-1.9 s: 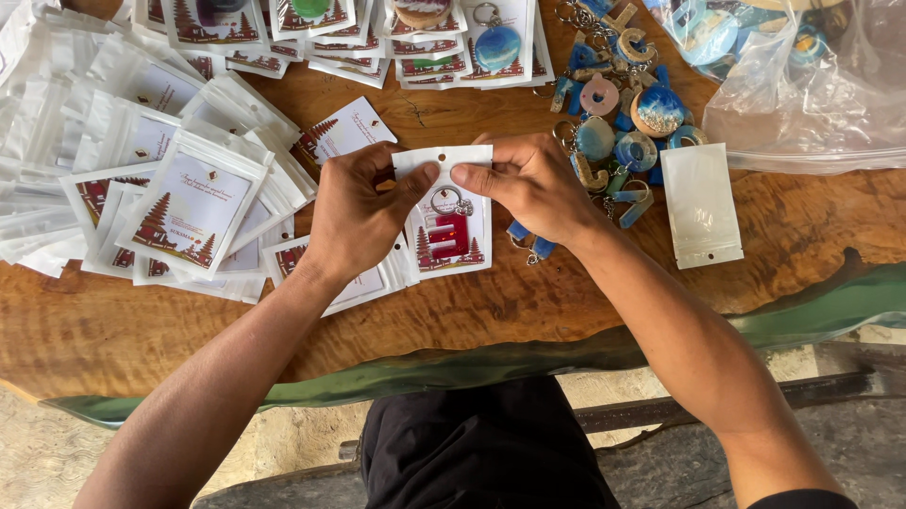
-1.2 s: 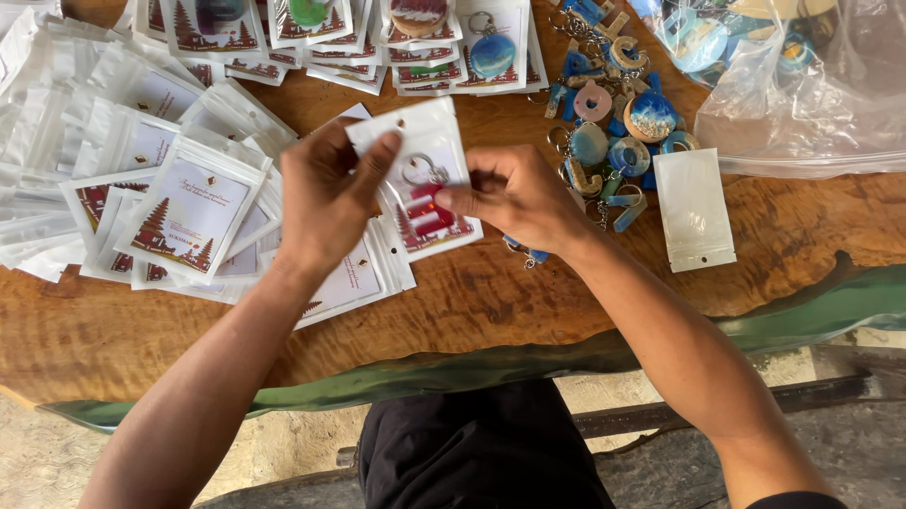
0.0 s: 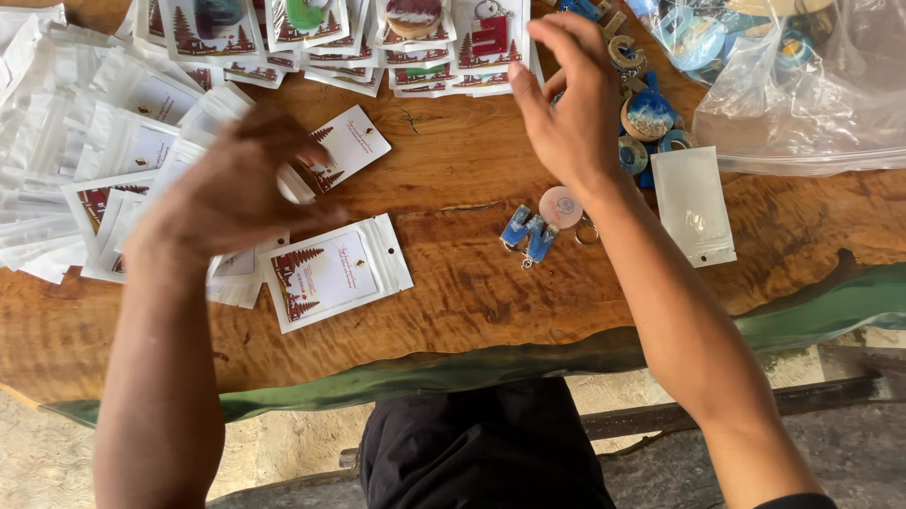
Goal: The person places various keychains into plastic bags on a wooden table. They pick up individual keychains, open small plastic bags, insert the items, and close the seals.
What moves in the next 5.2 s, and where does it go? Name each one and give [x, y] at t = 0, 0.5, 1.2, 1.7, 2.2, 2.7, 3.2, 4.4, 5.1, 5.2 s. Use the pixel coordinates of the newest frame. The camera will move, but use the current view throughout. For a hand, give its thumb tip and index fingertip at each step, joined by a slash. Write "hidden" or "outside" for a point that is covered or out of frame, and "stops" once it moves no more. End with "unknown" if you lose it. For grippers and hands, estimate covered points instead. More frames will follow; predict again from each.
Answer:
white zip pouch with printed card: [337, 273] [327, 283] [324, 276] [383, 225] [380, 168] [423, 180] [427, 189] [406, 209] [415, 209] [413, 211]
left hand: [346, 216]/[337, 160] [402, 262]/[420, 226] [388, 260]/[392, 240] [419, 178]/[416, 163] [440, 190]/[399, 212] [437, 213]/[397, 239] [434, 230]/[400, 254] [467, 275]/[445, 154] [472, 254]/[446, 161] [466, 250]/[448, 161]
right hand: [510, 65]/[527, 24] [490, 116]/[489, 100] [445, 173]/[435, 158] [425, 214]/[416, 212] [426, 197]/[446, 198] [417, 237]/[439, 225] [442, 246]/[458, 242] [439, 227]/[443, 222] [437, 191]/[470, 218] [442, 187]/[479, 220]

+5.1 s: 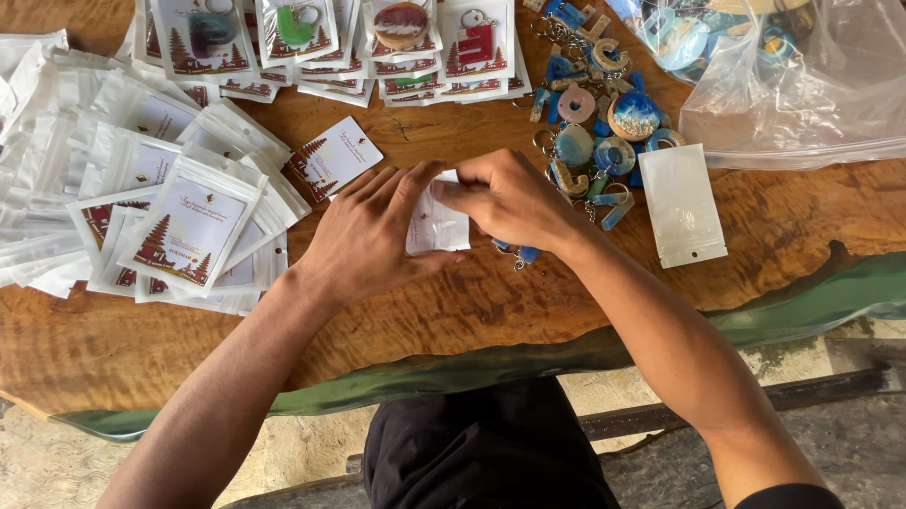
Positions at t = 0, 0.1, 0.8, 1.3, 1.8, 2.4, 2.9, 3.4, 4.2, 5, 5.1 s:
white zip pouch with printed card: [405, 215] [404, 217] [385, 208] [387, 206] [389, 208] [394, 212] [397, 218] [394, 216] [394, 222] [401, 231] [399, 228]
blue letter M keychain: [517, 249] [517, 249] [512, 232] [489, 153] [458, 182] [440, 188] [440, 205] [434, 202] [434, 213] [442, 227] [442, 226]
left hand: [465, 257]/[436, 167] [458, 253]/[438, 167] [437, 242]/[414, 160] [450, 244]/[410, 153] [451, 244]/[405, 151] [454, 250]/[414, 157] [457, 259]/[422, 170] [453, 255]/[417, 163] [459, 256]/[429, 164] [467, 266]/[449, 165] [468, 266]/[449, 166]
right hand: [428, 196]/[462, 221] [433, 192]/[470, 224] [518, 256]/[502, 229] [507, 151]/[496, 132] [474, 188]/[486, 177] [454, 201]/[466, 186] [472, 230]/[464, 206] [463, 218]/[459, 196] [455, 217]/[454, 205] [458, 216]/[459, 198] [458, 218]/[458, 195]

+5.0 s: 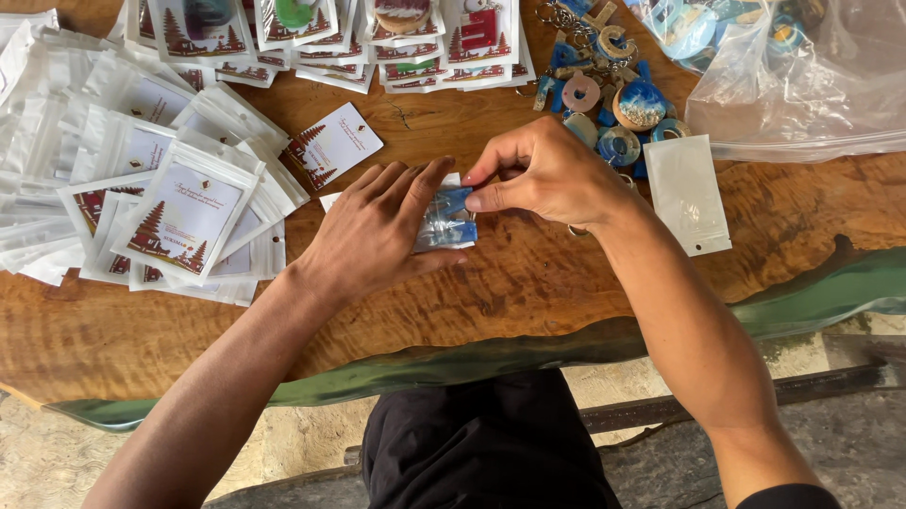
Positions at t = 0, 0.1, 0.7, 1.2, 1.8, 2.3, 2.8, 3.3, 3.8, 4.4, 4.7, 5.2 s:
white zip pouch with printed card: [402, 219] [400, 217] [390, 208] [397, 209] [407, 206] [429, 167] [437, 178] [443, 180] [445, 180] [439, 169] [447, 179] [451, 175]
blue letter M keychain: [444, 215] [444, 214] [431, 201] [428, 210] [430, 213] [443, 169] [435, 180] [430, 184] [431, 186] [418, 171] [425, 182] [420, 175]
left hand: [469, 256]/[451, 152] [470, 256]/[452, 153] [457, 241]/[435, 147] [468, 248]/[442, 148] [476, 263]/[441, 142] [378, 144]/[396, 150] [377, 145]/[399, 165] [429, 191]/[416, 168] [424, 182]/[420, 152] [412, 176]/[408, 147] [420, 189]/[420, 160] [423, 186]/[424, 156]
right hand: [460, 205]/[461, 186] [460, 206]/[460, 183] [447, 181]/[450, 168] [438, 204]/[450, 169] [438, 207]/[450, 174] [466, 171]/[471, 137] [453, 179]/[453, 152] [467, 183]/[468, 164] [455, 200]/[461, 179] [479, 164]/[485, 170] [456, 175]/[477, 180] [470, 168]/[485, 168]

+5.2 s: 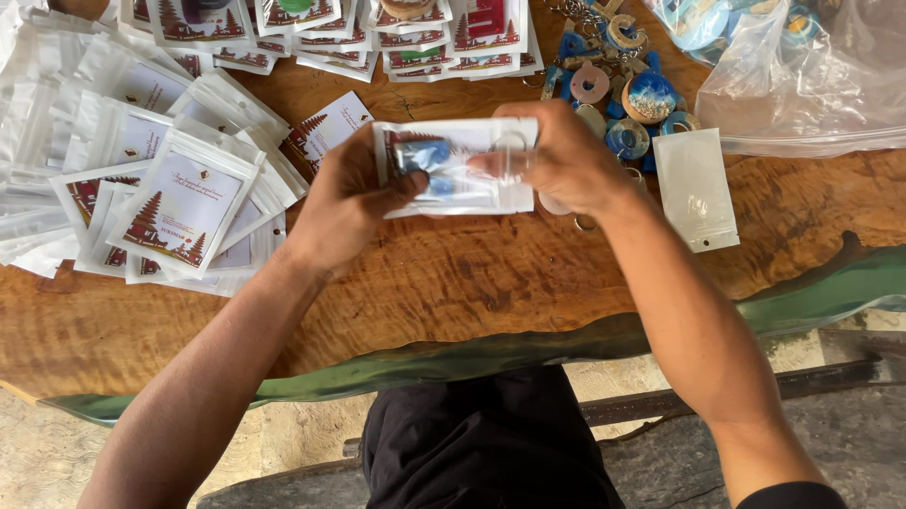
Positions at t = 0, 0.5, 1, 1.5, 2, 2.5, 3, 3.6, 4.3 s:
white zip pouch with printed card: [456, 167] [436, 134] [465, 163] [451, 211] [450, 213] [439, 204] [482, 57] [490, 18] outside
blue letter M keychain: [423, 167] [407, 145] [458, 203] [453, 240] [450, 242] [441, 232] [479, 70] [489, 29] [498, 3]
white zip pouch with printed card: [187, 199] [187, 199] [187, 199] [187, 199] [187, 199] [187, 199] [191, 201] [195, 203] [380, 172]
left hand: [427, 177]/[428, 146] [408, 157]/[395, 139] [440, 193]/[436, 186] [430, 165]/[409, 196] [430, 161]/[405, 190] [409, 153]/[398, 180] [283, 102]/[258, 78] [239, 157]/[181, 95] [322, 97]/[293, 73]
right hand: [475, 160]/[490, 160] [501, 127]/[505, 133] [494, 130]/[491, 137] [444, 176]/[453, 181] [443, 177]/[475, 188] [454, 166]/[464, 180] [500, 102]/[499, 90] [509, 42]/[526, 15] [491, 87]/[483, 78]

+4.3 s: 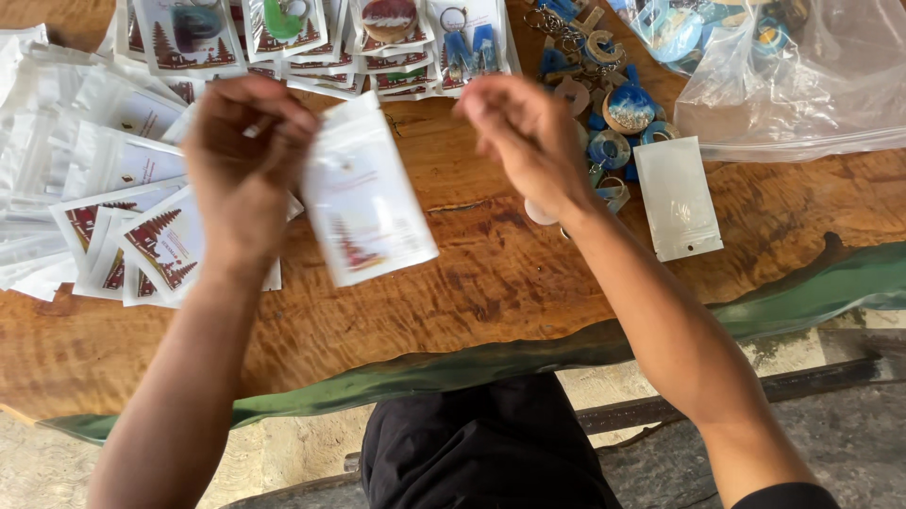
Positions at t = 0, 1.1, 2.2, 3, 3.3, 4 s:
white zip pouch with printed card: [365, 191] [429, 183] [445, 153] [403, 149] [425, 120] [366, 141]
left hand: [309, 120]/[280, 99] [375, 150]/[368, 133] [412, 181]/[422, 191] [427, 187]/[420, 207] [425, 188]/[402, 210] [395, 187]/[424, 188]
right hand: [472, 105]/[465, 96] [449, 113]/[466, 44] [469, 122]/[473, 107] [413, 206]/[409, 193] [438, 174]/[434, 171] [432, 178]/[411, 181]

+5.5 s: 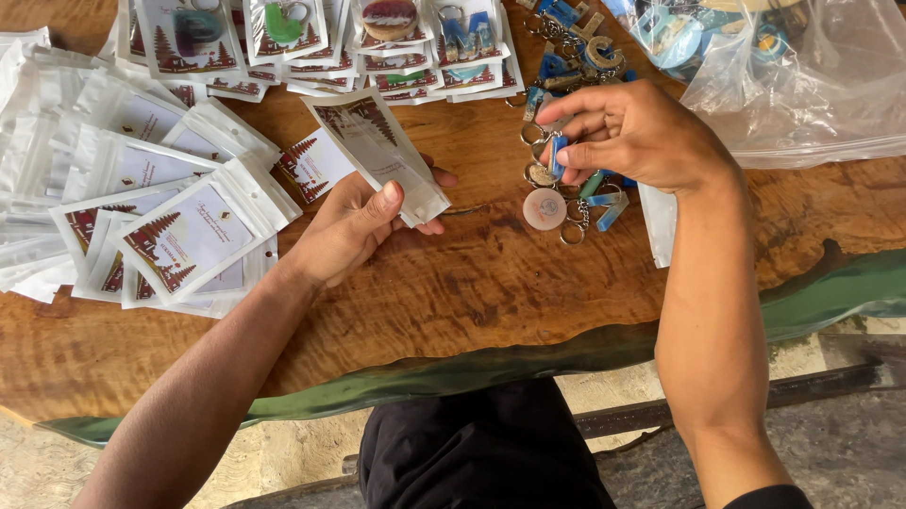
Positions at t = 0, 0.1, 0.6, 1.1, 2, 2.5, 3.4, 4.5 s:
white zip pouch with printed card: [377, 153] [376, 153] [340, 136] [332, 141] [378, 166] [419, 170] [435, 177] [416, 158]
blue and tan letter J keychain: [553, 160] [551, 159] [488, 177] [422, 181] [401, 177] [424, 177] [411, 178] [393, 170]
left hand: [396, 189]/[441, 188] [396, 191]/[441, 189] [388, 206]/[421, 134] [400, 212]/[400, 117] [429, 243]/[428, 156] [377, 184]/[391, 166] [401, 177]/[409, 179] [407, 169]/[401, 165]
right hand: [557, 162]/[540, 125] [558, 162]/[536, 126] [505, 179]/[501, 161] [448, 208]/[438, 184] [426, 198]/[431, 158] [441, 195]/[442, 162] [439, 186]/[445, 179] [476, 143]/[474, 142]

